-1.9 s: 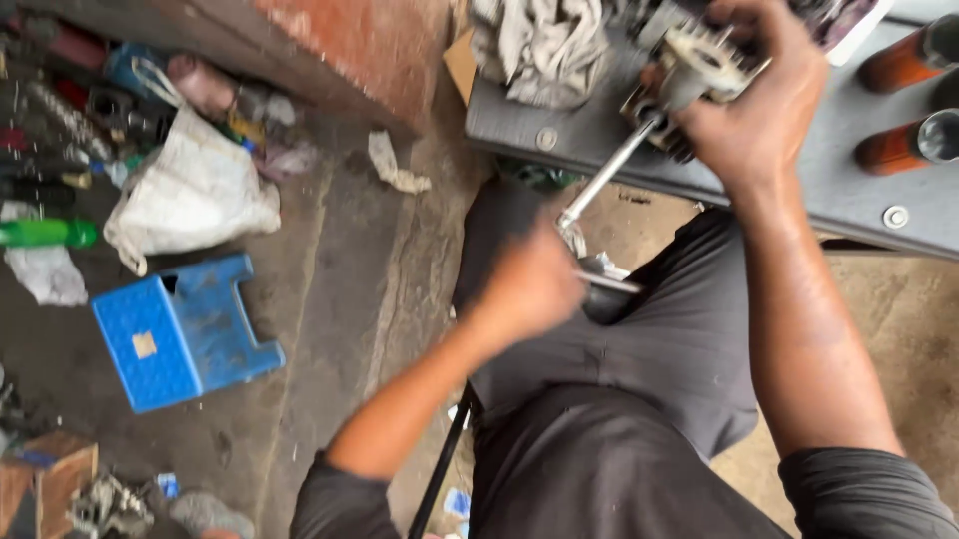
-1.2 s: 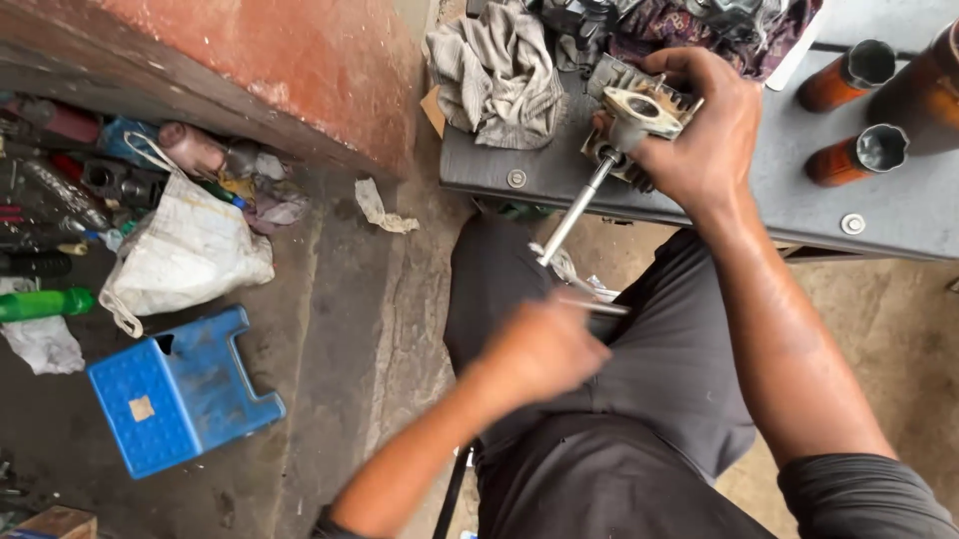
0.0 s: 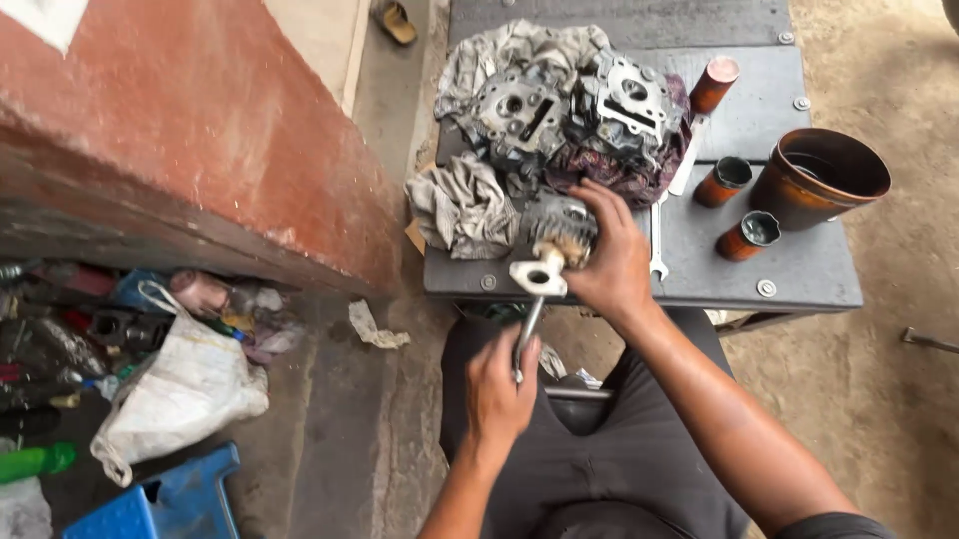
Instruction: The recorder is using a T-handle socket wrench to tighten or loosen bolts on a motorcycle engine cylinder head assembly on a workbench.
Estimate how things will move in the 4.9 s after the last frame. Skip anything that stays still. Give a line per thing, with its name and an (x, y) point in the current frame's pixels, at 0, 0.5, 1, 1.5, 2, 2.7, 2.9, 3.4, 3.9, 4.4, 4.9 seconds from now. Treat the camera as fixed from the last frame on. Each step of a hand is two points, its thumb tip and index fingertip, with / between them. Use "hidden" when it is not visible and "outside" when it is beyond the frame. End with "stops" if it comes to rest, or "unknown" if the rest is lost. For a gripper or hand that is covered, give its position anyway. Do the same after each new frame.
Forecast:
T-handle socket wrench: (527, 332) (532, 367) (528, 375) (528, 358) (535, 321) (535, 321) (539, 321) (539, 336) (545, 331) (523, 362) (511, 359)
finned cylinder head with intake pipe: (554, 240) (554, 257) (555, 261) (551, 254) (560, 252) (560, 252) (560, 252) (560, 252) (553, 251) (572, 235) (571, 245)
open-end spanner: (656, 240) (656, 240) (656, 240) (656, 240) (656, 240) (609, 272) (598, 259) (604, 257) (608, 245) (656, 235) (682, 214)
left hand: (535, 340)/(524, 324) (504, 358)/(546, 372) (542, 371)/(534, 359) (510, 369)/(543, 376) (536, 358)/(532, 329) (541, 346)/(521, 316) (544, 345)/(528, 321) (553, 345)/(557, 343) (524, 345)/(548, 358) (527, 397)/(542, 406) (515, 392)/(532, 402)
right hand: (546, 255)/(576, 188) (544, 274)/(572, 207) (542, 281)/(565, 215) (536, 273)/(569, 205) (615, 319)/(635, 276) (626, 265)/(636, 259) (602, 242)/(615, 236) (519, 286)/(552, 238) (531, 254)/(564, 253) (574, 219)/(606, 203) (676, 191)/(648, 197)

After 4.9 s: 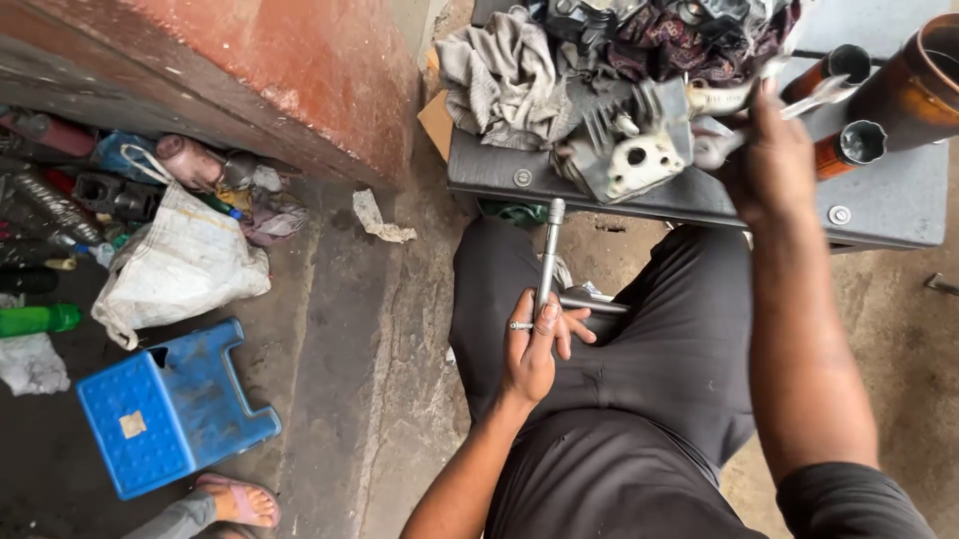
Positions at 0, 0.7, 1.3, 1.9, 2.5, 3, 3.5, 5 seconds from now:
T-handle socket wrench: (547, 265) (601, 235) (597, 236) (584, 233) (589, 230) (580, 219) (575, 222) (590, 213)
finned cylinder head with intake pipe: (632, 142) (632, 145) (639, 146) (636, 148) (637, 148) (633, 148) (633, 143) (677, 112)
open-end spanner: (779, 114) (619, 68) (606, 76) (603, 74) (603, 75) (601, 73) (602, 81) (504, 135)
left hand: (548, 301)/(564, 315) (611, 273)/(612, 282) (611, 270)/(593, 269) (596, 262)/(576, 273) (601, 251)/(593, 269) (582, 236)/(586, 261) (554, 223)/(588, 242) (579, 226)/(602, 246)
right hand: (790, 75)/(741, 88) (594, 146)/(621, 53) (587, 149)/(620, 69) (581, 144)/(628, 78) (584, 144)/(638, 79) (582, 146)/(638, 80) (581, 139)/(623, 65) (516, 153)/(503, 138)

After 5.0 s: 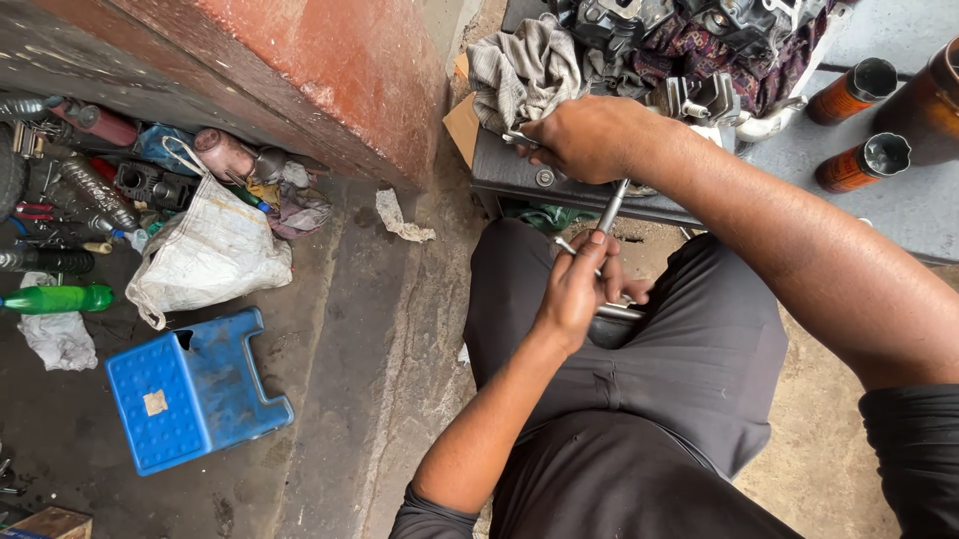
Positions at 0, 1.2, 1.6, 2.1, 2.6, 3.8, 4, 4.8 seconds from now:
T-handle socket wrench: (607, 220) (608, 248) (604, 243) (602, 234) (611, 231) (603, 235) (605, 242) (607, 225)
open-end spanner: (524, 141) hidden hidden hidden (625, 70) (785, 150) stops
crumpled grey striped rag: (523, 72) (523, 72) (523, 72) (523, 72) (523, 72) (517, 83) (521, 91) (548, 96)
left hand: (595, 233)/(618, 254) (628, 242)/(626, 227) (622, 247)/(613, 228) (620, 229)/(614, 228) (622, 248)/(610, 238) (623, 248)/(621, 247) (626, 251)/(624, 250) (622, 244)/(621, 241)
right hand: (535, 158)/(523, 143) (525, 176)/(509, 161) (529, 167)/(506, 151) (548, 109)/(551, 111) (648, 4)/outside (532, 107)/(519, 92) (533, 109)/(538, 114) (540, 147)/(576, 66)

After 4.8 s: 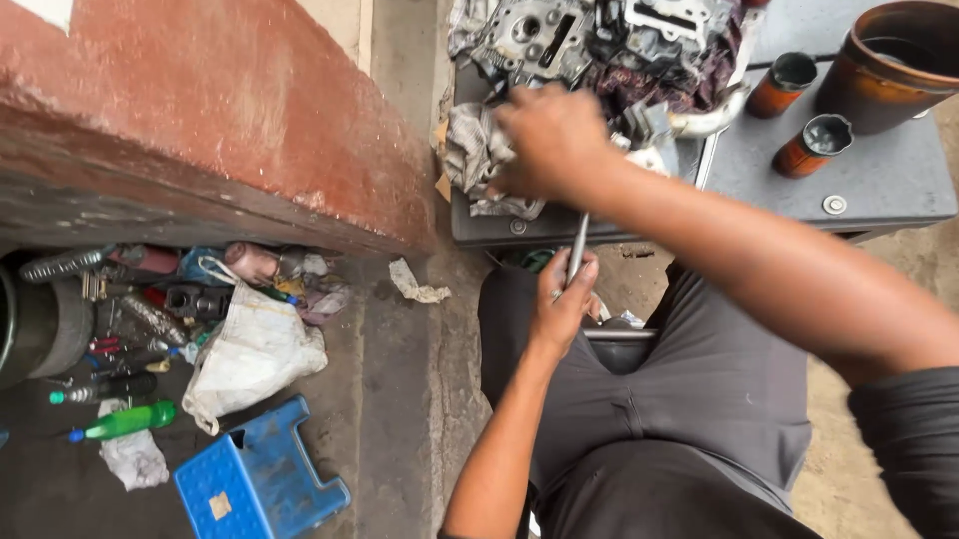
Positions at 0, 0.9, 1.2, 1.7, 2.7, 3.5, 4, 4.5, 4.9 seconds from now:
T-handle socket wrench: (577, 250) (570, 256) (571, 252) (564, 264) (560, 254) (558, 256) (564, 257) (560, 263) (558, 255)
finned cylinder head with intake pipe: (644, 147) (601, 177) (592, 177) (593, 181) (592, 159) (574, 171) (592, 163) (585, 170) (579, 173)
left hand: (594, 265)/(593, 261) (575, 277)/(576, 278) (575, 278)/(575, 279) (591, 331)/(577, 308) (551, 301)/(528, 263) (592, 328)/(575, 319) (574, 320)/(574, 305) (596, 333)/(576, 323) (587, 326)/(556, 282)
right hand: (497, 195)/(514, 120) (560, 191)/(614, 123) (559, 189)/(610, 116) (552, 203)/(608, 130) (544, 181)/(602, 132) (542, 186)/(600, 127) (540, 183)/(607, 131) (542, 184)/(596, 127) (540, 187)/(604, 134)

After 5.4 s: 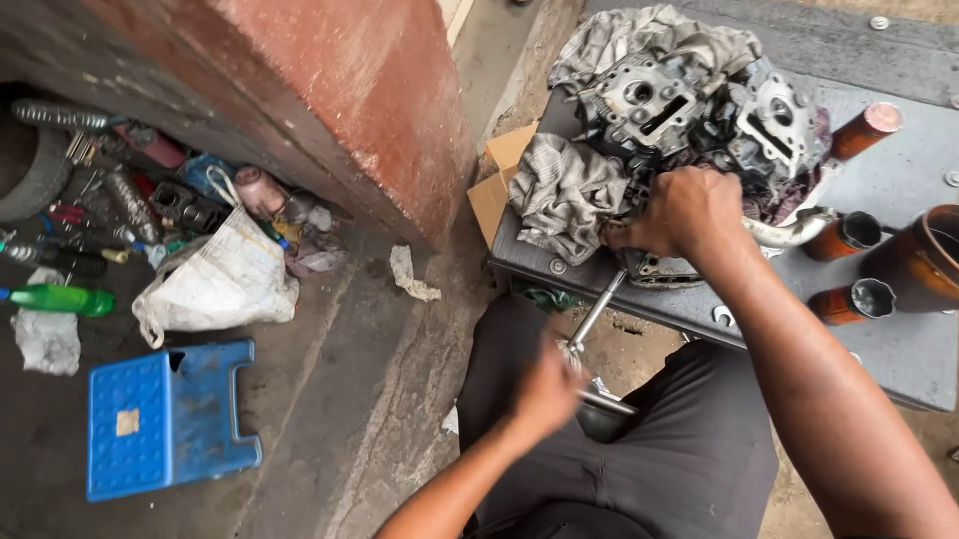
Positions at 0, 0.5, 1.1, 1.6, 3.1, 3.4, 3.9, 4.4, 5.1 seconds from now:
left hand: (584, 371)/(566, 328) (598, 382)/(589, 349) (591, 383)/(595, 346) (579, 378)/(579, 355) (576, 379)/(581, 345) (603, 411)/(601, 375) (577, 366)/(570, 350) (594, 390)/(594, 374) (578, 376)/(572, 356)
right hand: (603, 248)/(676, 217) (609, 250)/(672, 219) (599, 250)/(668, 209) (611, 277)/(666, 227) (610, 261)/(670, 215) stops

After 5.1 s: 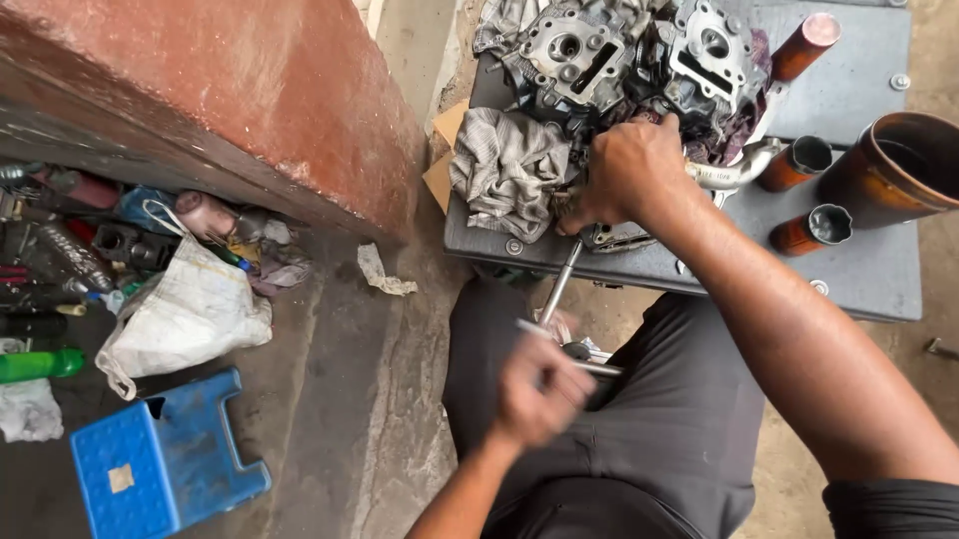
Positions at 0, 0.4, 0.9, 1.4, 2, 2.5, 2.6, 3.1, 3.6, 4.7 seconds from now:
left hand: (555, 358)/(546, 339) (541, 340)/(537, 330) (578, 374)/(567, 329) (544, 342)/(537, 326) (547, 343)/(546, 331) (556, 349)/(546, 342) (578, 369)/(566, 364) (529, 330)/(531, 304) (579, 378)/(577, 363) (538, 346)/(537, 332)
right hand: (567, 241)/(623, 188) (567, 243)/(624, 195) (570, 233)/(622, 174) (569, 237)/(627, 192) (567, 235)/(623, 171) (565, 231)/(625, 173) (564, 230)/(623, 169) (560, 221)/(624, 162) stops

